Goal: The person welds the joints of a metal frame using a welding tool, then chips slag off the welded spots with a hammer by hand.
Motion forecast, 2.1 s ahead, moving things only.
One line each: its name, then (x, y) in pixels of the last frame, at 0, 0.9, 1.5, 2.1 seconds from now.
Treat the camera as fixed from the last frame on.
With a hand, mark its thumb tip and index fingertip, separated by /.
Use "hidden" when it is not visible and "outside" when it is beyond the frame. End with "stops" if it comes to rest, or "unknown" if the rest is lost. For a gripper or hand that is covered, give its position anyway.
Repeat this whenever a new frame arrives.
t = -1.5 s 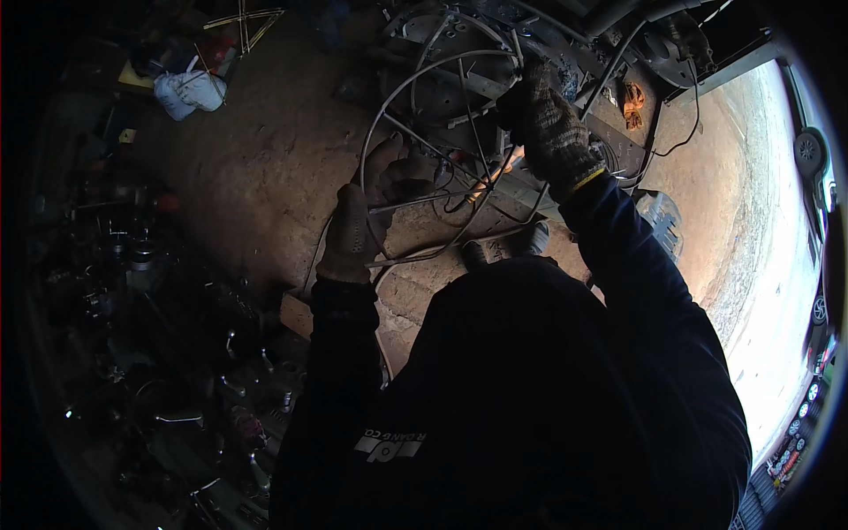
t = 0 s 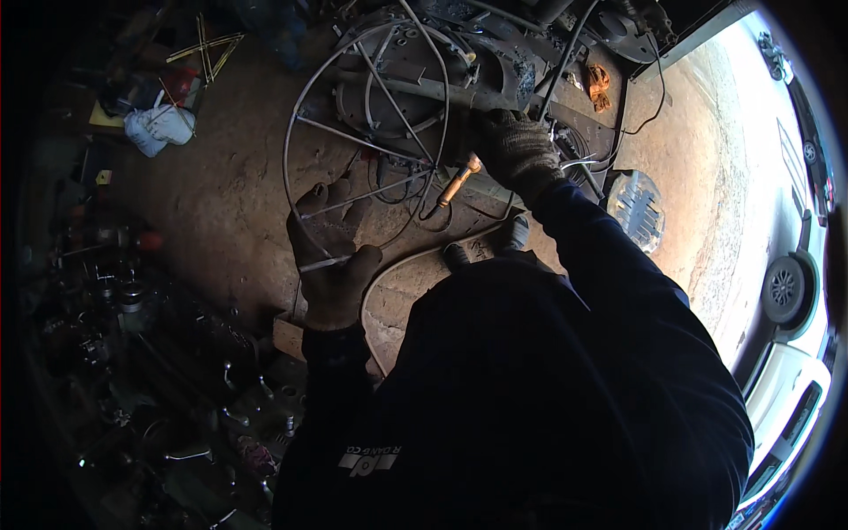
round metal rod frame: (371, 136) (446, 119) (439, 101) (422, 99)
metal hammer: (480, 129) (535, 175) (462, 213) (442, 211)
left hand: (373, 252)/(316, 191) (466, 223)/(408, 157) (458, 196)/(395, 130) (414, 187)/(395, 127)
right hand: (481, 145)/(478, 122) (533, 199)/(523, 187) (484, 228)/(476, 196) (462, 225)/(459, 196)

